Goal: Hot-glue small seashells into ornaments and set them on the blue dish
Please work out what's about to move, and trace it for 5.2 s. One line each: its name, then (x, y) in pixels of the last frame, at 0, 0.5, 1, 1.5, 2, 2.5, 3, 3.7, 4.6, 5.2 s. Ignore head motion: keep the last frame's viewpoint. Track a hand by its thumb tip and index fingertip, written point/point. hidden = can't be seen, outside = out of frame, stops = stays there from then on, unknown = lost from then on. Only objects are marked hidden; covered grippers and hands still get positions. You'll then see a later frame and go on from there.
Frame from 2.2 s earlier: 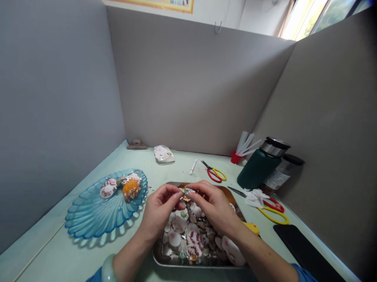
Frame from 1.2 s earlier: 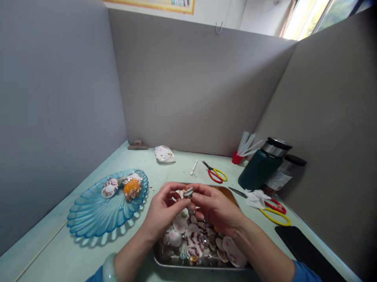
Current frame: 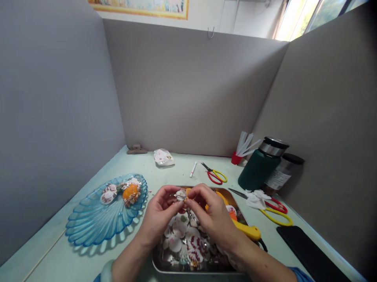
right hand: (190, 200)/(190, 202) (193, 200)/(189, 203) (192, 202)/(190, 205) (192, 200)/(190, 204) (191, 198)/(191, 203) (190, 201)/(191, 208) (190, 201)/(189, 203) (189, 203)/(183, 197) stops

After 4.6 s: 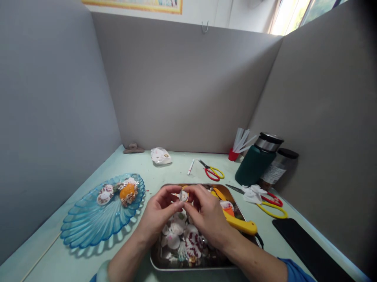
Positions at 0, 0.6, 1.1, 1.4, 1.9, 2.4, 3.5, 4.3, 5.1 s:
left hand: (183, 202)/(181, 190) (180, 196)/(178, 194) (179, 195)/(176, 197) (180, 196)/(177, 197) (181, 197)/(177, 199) (182, 200)/(177, 202) (180, 198)/(179, 196) (182, 200)/(181, 189) (182, 202)/(185, 189)

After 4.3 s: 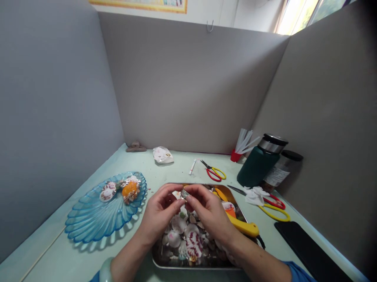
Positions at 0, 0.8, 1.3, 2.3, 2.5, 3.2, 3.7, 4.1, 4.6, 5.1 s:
yellow hot glue gun: (232, 215) (232, 215) (232, 215) (223, 217) (224, 219) (232, 173) (216, 197) stops
right hand: (188, 197)/(183, 192) (186, 198)/(183, 193) (186, 197)/(183, 192) (229, 222)/(226, 211) (237, 229)/(227, 211) (234, 178)/(229, 186) (218, 209)/(210, 209) (214, 212)/(210, 214) (214, 212)/(208, 211) (215, 212)/(209, 210)

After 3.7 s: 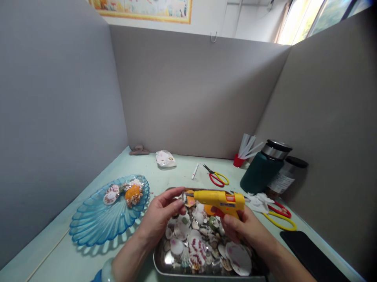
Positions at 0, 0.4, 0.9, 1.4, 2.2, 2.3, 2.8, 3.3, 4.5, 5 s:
right hand: (222, 216)/(214, 215) (218, 218)/(214, 221) (218, 218)/(212, 217) (219, 218)/(213, 217) (218, 221)/(210, 215) (218, 222)/(210, 215) (218, 225)/(208, 214) (219, 224)/(208, 214) (218, 224)/(209, 213) (217, 225)/(208, 210)

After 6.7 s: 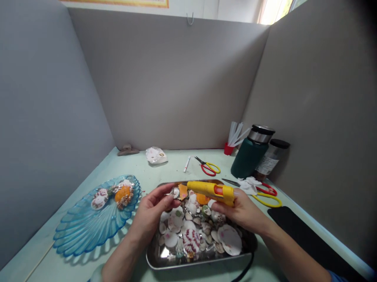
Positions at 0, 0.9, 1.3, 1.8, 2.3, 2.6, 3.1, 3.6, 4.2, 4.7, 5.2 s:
small seashell ornament: (175, 193) (173, 193) (174, 194) (177, 196) (177, 197) (178, 198) (178, 200) (179, 200) (177, 197) (179, 200) (179, 199)
yellow hot glue gun: (214, 192) (230, 215) stops
left hand: (173, 195)/(174, 185) (171, 196)/(172, 185) (172, 196)/(172, 185) (178, 199)/(177, 188) (179, 203)/(179, 188) (179, 204)/(181, 189) (180, 205)/(183, 191) (180, 204)/(182, 190) (180, 202)/(180, 192) (183, 205)/(183, 196) (182, 203)/(181, 195)
right hand: (211, 206)/(208, 201) (180, 204)/(178, 194) (179, 200)/(176, 193) (180, 195)/(178, 194) (183, 197)/(179, 196) (181, 199)/(180, 198) (181, 201)/(182, 199) (180, 200)/(181, 200) (184, 192)/(184, 197) (186, 198)/(183, 201) (186, 196)/(184, 201)

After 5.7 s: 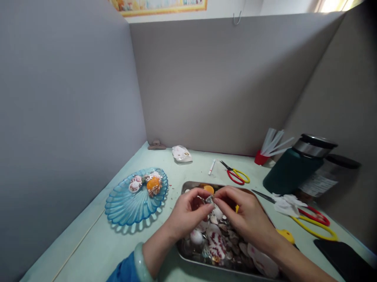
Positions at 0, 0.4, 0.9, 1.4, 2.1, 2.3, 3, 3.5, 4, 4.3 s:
left hand: (216, 206)/(212, 198) (216, 207)/(213, 197) (210, 199)/(211, 192) (211, 201)/(214, 196) (214, 202)/(211, 195) (214, 205)/(212, 196) (212, 201)/(213, 192) (210, 198)/(213, 193) stops
right hand: (216, 199)/(216, 204) (216, 197)/(217, 203) (218, 196)/(214, 195) (220, 195)/(216, 198) (218, 200)/(216, 204) (217, 200)/(218, 205) (216, 200)/(217, 203) (213, 203)/(213, 203) (213, 204)/(210, 199) (213, 204)/(208, 196)

